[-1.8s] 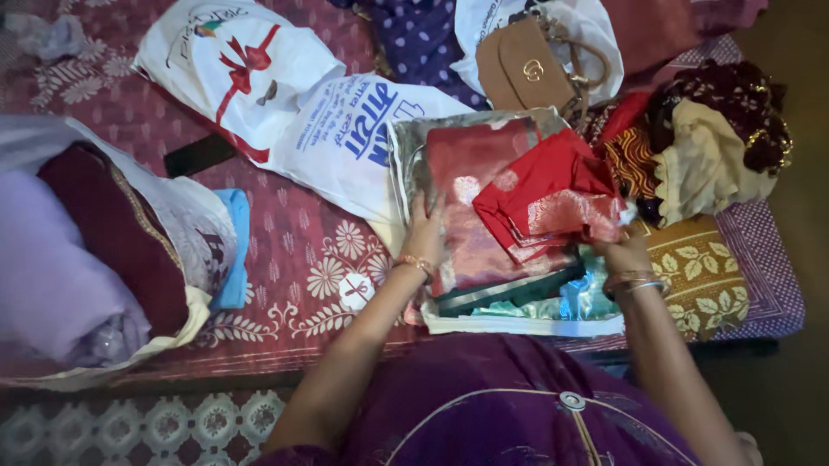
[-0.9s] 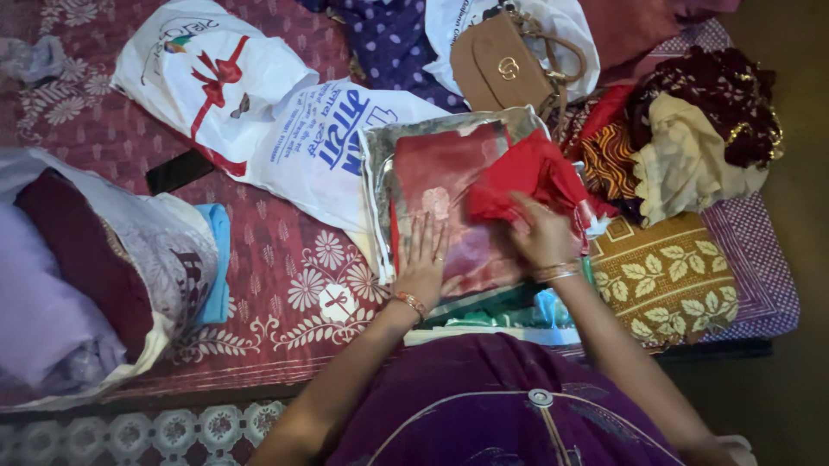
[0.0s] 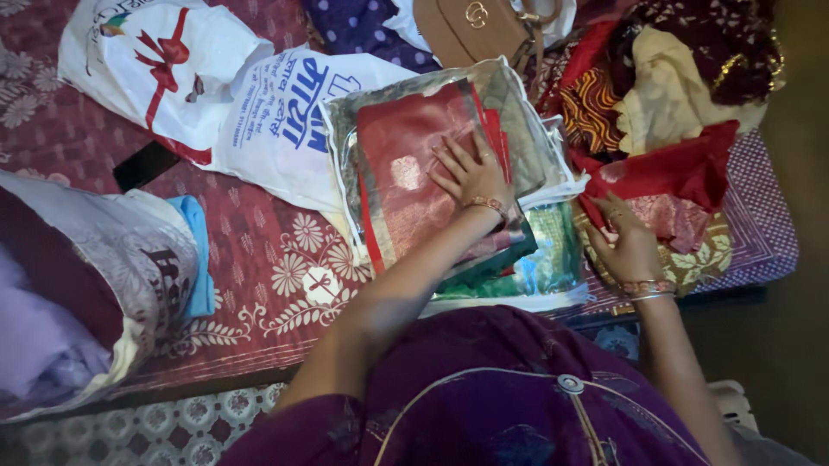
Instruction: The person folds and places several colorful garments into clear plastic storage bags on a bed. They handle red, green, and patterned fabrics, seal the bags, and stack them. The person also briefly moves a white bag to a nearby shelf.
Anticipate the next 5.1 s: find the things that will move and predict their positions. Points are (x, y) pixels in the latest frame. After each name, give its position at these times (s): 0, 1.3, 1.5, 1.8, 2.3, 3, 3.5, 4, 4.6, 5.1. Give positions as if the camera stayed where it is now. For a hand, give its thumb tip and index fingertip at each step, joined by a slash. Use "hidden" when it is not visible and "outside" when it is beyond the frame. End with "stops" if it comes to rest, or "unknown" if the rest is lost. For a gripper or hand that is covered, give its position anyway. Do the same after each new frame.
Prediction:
red silk saree with green border: (434, 181) (415, 197) (405, 194) (334, 193) (290, 228) (288, 230) (275, 238) stops
green blouse: hidden hidden hidden (461, 192) (461, 192) (461, 192) (465, 196) (423, 182) (305, 175) (254, 60)
left hand: (508, 179)/(470, 127) (354, 195)/(327, 126) (353, 197)/(309, 136) (367, 194)/(324, 148) (267, 222)/(242, 177) (358, 223)/(337, 200) (421, 206)/(399, 183) (366, 187)/(349, 154) (224, 195)/(234, 184) (167, 102)/(195, 91)
right hand: (589, 227)/(600, 196) (461, 215)/(486, 187) (467, 212)/(490, 185) (373, 242)/(374, 226) (429, 241)/(427, 200) (417, 228)/(436, 184) (442, 241)/(454, 205) (489, 219)/(509, 186) (441, 256)/(450, 213) (448, 253)/(456, 211)

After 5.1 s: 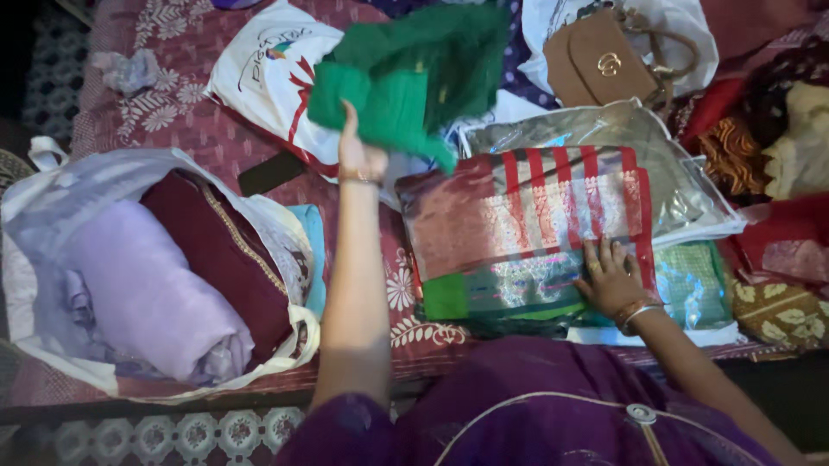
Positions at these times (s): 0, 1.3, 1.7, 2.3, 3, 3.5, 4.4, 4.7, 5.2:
red blouse with brocade trim: (781, 239) (781, 239) (781, 239) (781, 239) (795, 225) (821, 225) (582, 223) hidden hidden
red silk saree with green border: (525, 233) (526, 236) (531, 238) (518, 235) (564, 233) (594, 233) (561, 212) (585, 214) (610, 235)
green blouse: (408, 84) (411, 113) stops
left hand: (354, 110)/(373, 103) (447, 272)/(422, 270) (449, 277)/(426, 260) (406, 260)/(397, 250) (429, 251)/(419, 238) (464, 240)/(454, 218) (546, 232)/(553, 218) (666, 249)/(661, 249) (639, 249)/(634, 217)
right hand: (575, 279)/(589, 237) (574, 277)/(589, 235) (575, 278)/(589, 236) (600, 282)/(602, 246) (725, 268)/(797, 239) (762, 247)/(789, 216) (580, 282)/(557, 260) (677, 209)/(642, 213) (640, 230)/(654, 231)

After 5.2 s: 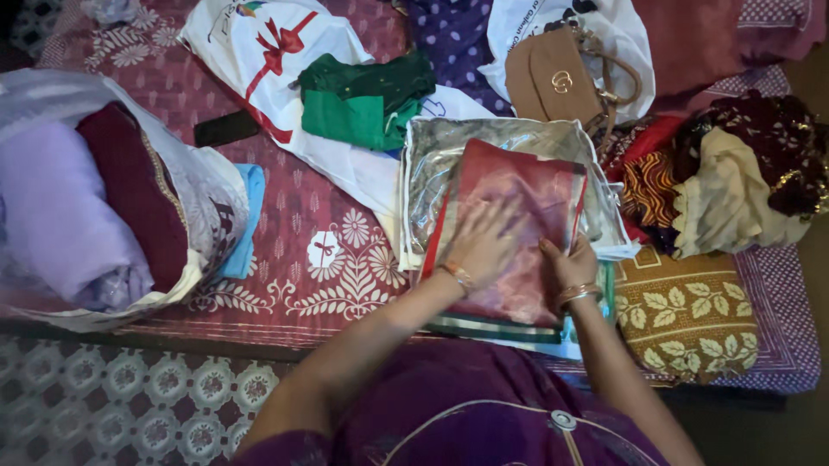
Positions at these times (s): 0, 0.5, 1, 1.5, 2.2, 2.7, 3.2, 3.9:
red silk saree with green border: (508, 239) (503, 238) (475, 244) (291, 201) (298, 232) stops
clear storage bag with white backing: (505, 162) (505, 162) (505, 162) (491, 186) (486, 182) (510, 185) (514, 193) (507, 201)
grey-green embroidered saree: (518, 145) (518, 145) (518, 145) (518, 145) (518, 145) (509, 183) (507, 191) (498, 192)
left hand: (523, 255)/(526, 224) (460, 236)/(434, 211) (429, 251)/(431, 223) (270, 236)/(266, 228) (467, 231)/(487, 219) (503, 205)/(538, 186) (501, 248)/(549, 215) (519, 263)/(557, 229)
right hand: (544, 242)/(557, 246) (529, 255)/(561, 260) (502, 264)/(510, 260) (502, 264)/(506, 262) (540, 215)/(546, 185) (577, 215)/(615, 216) (579, 208)/(602, 208) (552, 211)/(552, 212)

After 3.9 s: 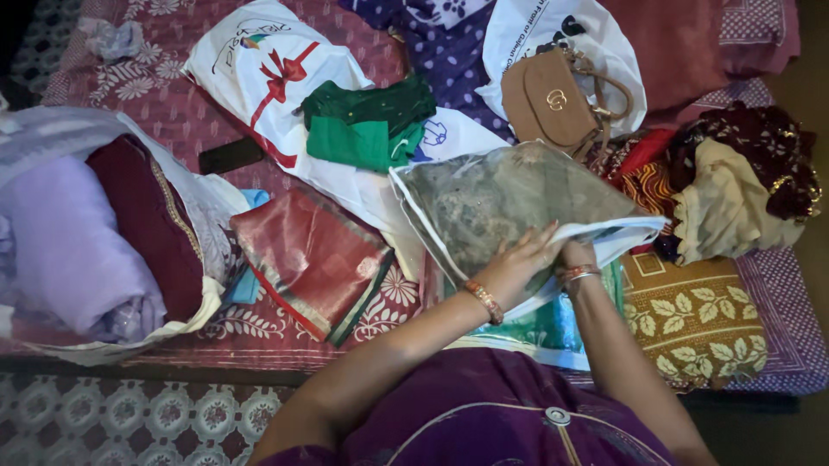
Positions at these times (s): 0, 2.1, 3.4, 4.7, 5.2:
clear storage bag with white backing: (518, 217) (388, 109) (371, 118) stops
grey-green embroidered saree: (512, 210) (637, 173) (505, 261) (523, 269) (524, 251)
left hand: (532, 278)/(568, 243) (345, 162)/(340, 162) (475, 305)/(486, 276) (459, 275)/(457, 269) (427, 253)/(427, 257)
right hand: (557, 225)/(557, 225) (668, 273)/(651, 249) (517, 330)/(492, 297) (530, 335)/(508, 314) (524, 340)/(501, 314)

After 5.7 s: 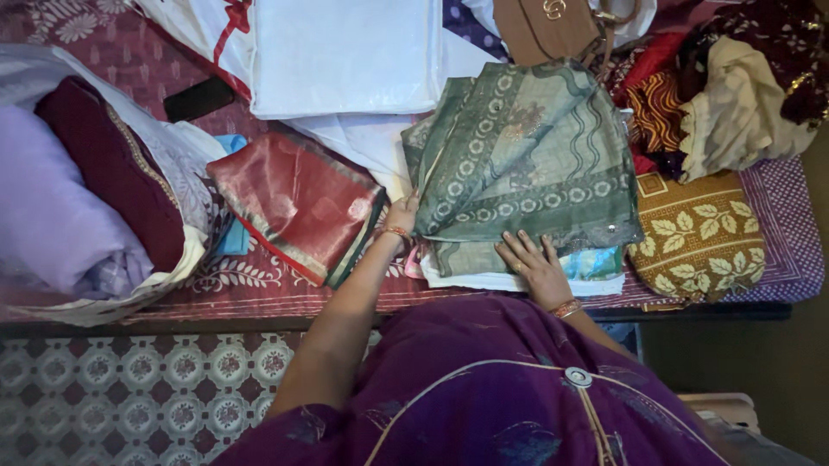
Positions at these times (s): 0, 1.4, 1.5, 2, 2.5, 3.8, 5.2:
grey-green embroidered saree: (525, 162) (512, 179) stops
cream scalloped cloth: (732, 114) (732, 114) (732, 114) (732, 114) (732, 114) (760, 103) (731, 118)
dark maroon cloth with gold trim: (771, 45) (771, 45) (771, 45) (771, 45) (771, 45) (802, 46) (787, 45)
left hand: (419, 191)/(420, 201) (457, 260)/(495, 242) (467, 266)/(491, 246) (545, 167)/(548, 131) (562, 215)/(571, 174) (581, 159)/(591, 121) (578, 159)/(587, 122)
right hand: (519, 271)/(498, 245) (586, 228)/(599, 234) (625, 222)/(651, 222) (592, 162)/(631, 115) (585, 175)/(589, 145) (734, 136)/(804, 90) (679, 113)/(687, 73)

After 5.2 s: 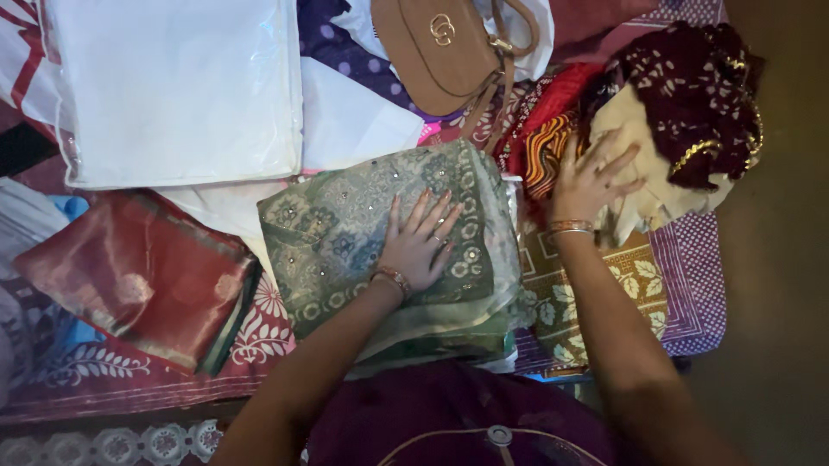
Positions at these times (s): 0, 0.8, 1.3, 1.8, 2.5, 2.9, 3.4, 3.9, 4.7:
cream scalloped cloth: (641, 162) (663, 159) stops
dark maroon cloth with gold trim: (693, 97) (700, 87) (681, 78) stops
orange wavy-patterned cloth: (549, 153) (570, 145) (565, 169) stops
left hand: (451, 245)/(459, 205) (448, 246)/(457, 206) (447, 243)/(456, 203) (447, 243)/(456, 201) (444, 261)/(441, 240) (379, 341)/(381, 307) (284, 338)/(285, 306) (210, 345)/(207, 308) (237, 340)/(247, 317)
right hand: (580, 165)/(583, 126) (572, 188)/(594, 131) (567, 112)/(554, 106) (562, 147)/(543, 142) (434, 230)/(429, 190) (453, 265)/(455, 222) unknown

